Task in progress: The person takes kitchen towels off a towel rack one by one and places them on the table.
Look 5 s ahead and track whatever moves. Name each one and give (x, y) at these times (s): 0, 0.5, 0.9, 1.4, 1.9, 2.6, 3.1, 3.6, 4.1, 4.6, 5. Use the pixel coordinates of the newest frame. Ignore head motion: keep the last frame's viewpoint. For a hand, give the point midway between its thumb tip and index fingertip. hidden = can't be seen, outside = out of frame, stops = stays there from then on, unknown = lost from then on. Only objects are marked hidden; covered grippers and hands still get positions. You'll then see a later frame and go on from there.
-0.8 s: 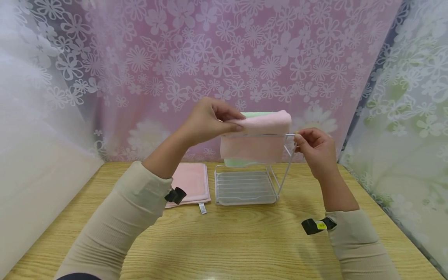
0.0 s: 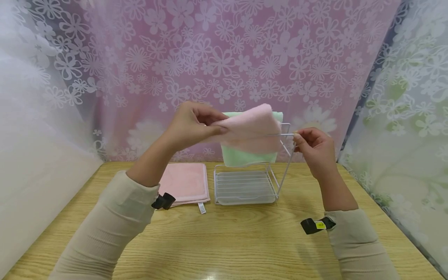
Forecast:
pink towel: (252, 129) (247, 126) (237, 124) (220, 125) (203, 128) (161, 146) (151, 160) (142, 168) (132, 176) (122, 182) (117, 188)
left hand: (232, 126) (218, 127) (206, 126) (186, 120) (168, 112) (141, 113) (131, 129) (123, 138) (113, 147) (106, 156) (104, 162)

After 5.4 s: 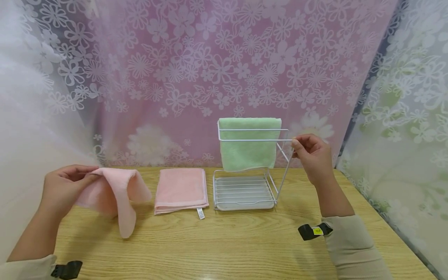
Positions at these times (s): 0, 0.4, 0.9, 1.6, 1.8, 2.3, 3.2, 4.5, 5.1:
pink towel: (115, 194) (117, 197) (121, 197) (127, 194) (129, 192) stops
left hand: (108, 171) (111, 174) (118, 174) (124, 170) (127, 169) (132, 167) (133, 172) (151, 158) (164, 156)

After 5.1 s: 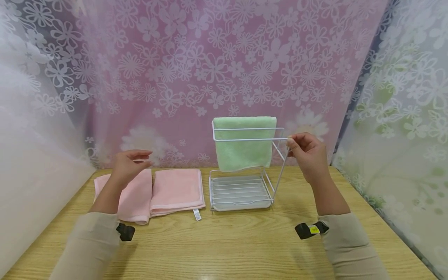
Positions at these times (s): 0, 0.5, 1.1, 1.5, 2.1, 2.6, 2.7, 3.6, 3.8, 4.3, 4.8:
left hand: (158, 157) (166, 158) (175, 159) (180, 159) (188, 159) (193, 155) (194, 154) (206, 143) (209, 140) (217, 136) (222, 127)

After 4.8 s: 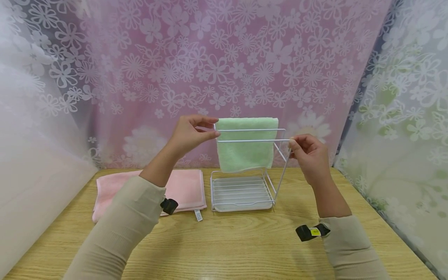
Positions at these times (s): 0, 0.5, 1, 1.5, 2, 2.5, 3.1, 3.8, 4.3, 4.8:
left hand: (223, 128) (228, 122) (234, 118) (236, 119) (236, 124) (234, 124) (235, 124) (233, 120) (235, 119) (237, 120)

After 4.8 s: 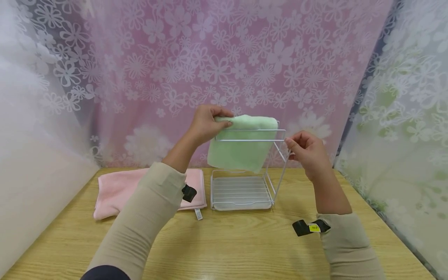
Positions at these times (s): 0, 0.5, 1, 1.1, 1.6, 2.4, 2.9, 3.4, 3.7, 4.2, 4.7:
light green towel: (242, 143) (243, 140) (245, 132) (244, 130) (244, 128) (241, 128) (237, 129) (230, 132) (227, 134) (218, 136) (206, 132)
left hand: (237, 120) (236, 119) (234, 119) (234, 118) (233, 120) (227, 127) (222, 133) (210, 133) (203, 133) (190, 131) (176, 123)

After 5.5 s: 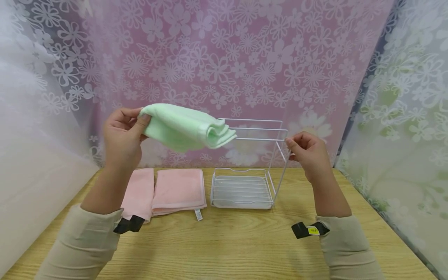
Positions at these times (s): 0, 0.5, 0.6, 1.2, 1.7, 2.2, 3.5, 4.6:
light green towel: (186, 128) (173, 129) (171, 128) (158, 139) (164, 156) (171, 171) (200, 211) (178, 219)
left hand: (154, 112) (143, 107) (141, 107) (137, 116) (147, 134) (155, 151) (191, 183) (165, 194)

